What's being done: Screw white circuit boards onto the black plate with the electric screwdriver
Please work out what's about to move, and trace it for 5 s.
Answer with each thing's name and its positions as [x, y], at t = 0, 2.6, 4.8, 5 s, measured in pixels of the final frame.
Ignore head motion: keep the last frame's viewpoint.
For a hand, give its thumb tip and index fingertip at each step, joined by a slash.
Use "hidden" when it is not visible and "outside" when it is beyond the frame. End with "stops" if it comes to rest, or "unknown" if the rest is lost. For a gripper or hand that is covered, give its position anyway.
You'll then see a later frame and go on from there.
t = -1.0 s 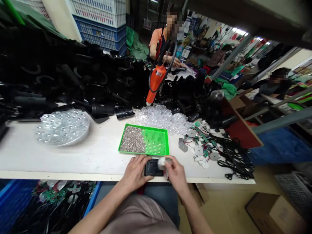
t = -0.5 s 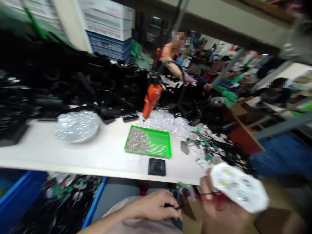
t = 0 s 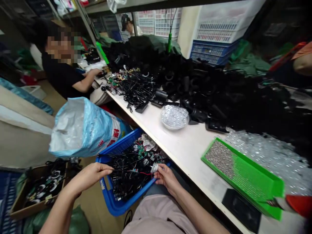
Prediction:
left hand: [112, 171]/[113, 171] [269, 210]/[252, 205] unknown

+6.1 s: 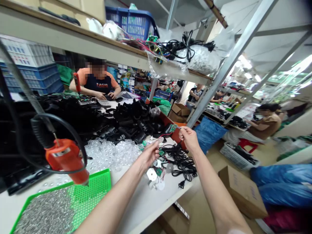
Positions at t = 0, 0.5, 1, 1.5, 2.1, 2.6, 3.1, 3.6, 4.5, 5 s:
white circuit board with wires and cord: [158, 141] [146, 156] [144, 177] [132, 197] [117, 205] outside outside outside outside outside
left hand: [161, 140]/[161, 142] [151, 150]/[151, 150] [150, 181]/[146, 169] [129, 202]/[134, 199] [117, 207]/[123, 202] outside outside outside outside outside
right hand: [180, 129]/[175, 129] [168, 158]/[166, 155] [165, 146]/[167, 144] [175, 161]/[173, 157] [149, 189]/[146, 171] outside outside outside outside outside

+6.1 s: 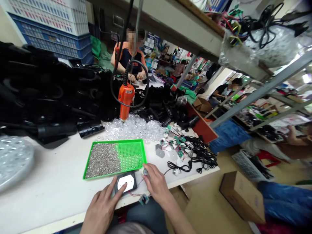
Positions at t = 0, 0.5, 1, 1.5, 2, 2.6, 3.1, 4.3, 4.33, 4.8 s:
orange electric screwdriver: [126, 101] [126, 101] [126, 101] [142, 116] [168, 136] [155, 148] [156, 147] [174, 158] [172, 157] [156, 159]
black plate: [125, 183] [124, 186] [119, 187] [123, 183] [126, 182] [127, 181] [127, 182] [125, 185] stops
left hand: [108, 199]/[126, 184] [116, 199]/[123, 189] [115, 201]/[123, 193] [121, 190]/[123, 176] [127, 187]/[128, 179] [128, 187]/[129, 178] [128, 189]/[130, 178] [128, 189]/[126, 175] [128, 189]/[126, 175] [129, 188]/[130, 179]
right hand: [145, 176]/[140, 168] [134, 181]/[132, 175] [127, 186]/[120, 183] [125, 135]/[145, 114] [151, 145]/[151, 133] [148, 156]/[141, 146] [148, 155]/[141, 145] [166, 172]/[147, 153] [164, 171]/[147, 153] [147, 171]/[136, 156]

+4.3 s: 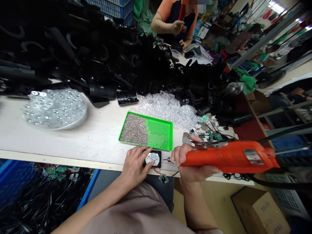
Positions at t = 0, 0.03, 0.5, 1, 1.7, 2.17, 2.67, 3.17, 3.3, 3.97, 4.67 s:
orange electric screwdriver: [227, 158] [222, 155] [193, 148] [188, 169] [196, 135] [225, 137] [182, 151] [202, 164] [227, 151] [190, 136] [205, 133]
right hand: [219, 173]/[189, 140] [215, 171]/[188, 139] [185, 158]/[171, 137] [170, 156]/[160, 159] [187, 139]/[178, 127] [207, 145]/[189, 122] [166, 162]/[156, 141] [186, 170]/[167, 143] [204, 158]/[188, 129] [181, 140]/[173, 128] [194, 139]/[181, 125]

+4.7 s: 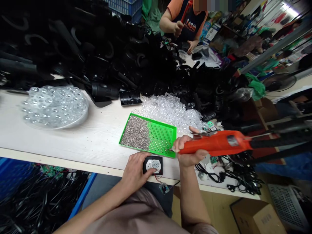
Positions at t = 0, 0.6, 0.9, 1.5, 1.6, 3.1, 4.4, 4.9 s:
orange electric screwdriver: [214, 144] [226, 148] [223, 144] [197, 137] [197, 138] hidden [210, 179] [214, 179]
left hand: [153, 168]/[151, 156] [156, 157]/[157, 155] [153, 145]/[151, 146] [148, 141]/[145, 141] [147, 139]/[144, 140] [150, 178]/[152, 177] [147, 180]/[149, 177] [147, 179]/[147, 173]
right hand: [204, 152]/[188, 133] [229, 167]/[192, 131] [222, 156]/[195, 133] [192, 144]/[179, 129] [190, 144]/[178, 131] unknown

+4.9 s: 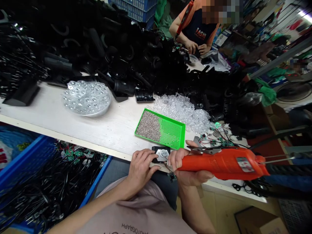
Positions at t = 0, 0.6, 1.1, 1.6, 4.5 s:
orange electric screwdriver: [222, 164] [194, 151] [191, 152] [242, 117] [242, 117]
black plate: [161, 154] [157, 152] [156, 153] [162, 155] [161, 162]
white circuit board with wires and cord: [162, 155] [160, 154] [158, 155] [163, 155] [92, 163]
left hand: [159, 164]/[159, 159] [155, 162]/[159, 161] [154, 162]/[159, 162] [159, 165]/[159, 148] [41, 196]/[38, 188]
right hand: [211, 176]/[188, 144] [183, 159]/[169, 144] [175, 155]/[164, 149] [173, 151]/[173, 145] [82, 169]/[86, 165]

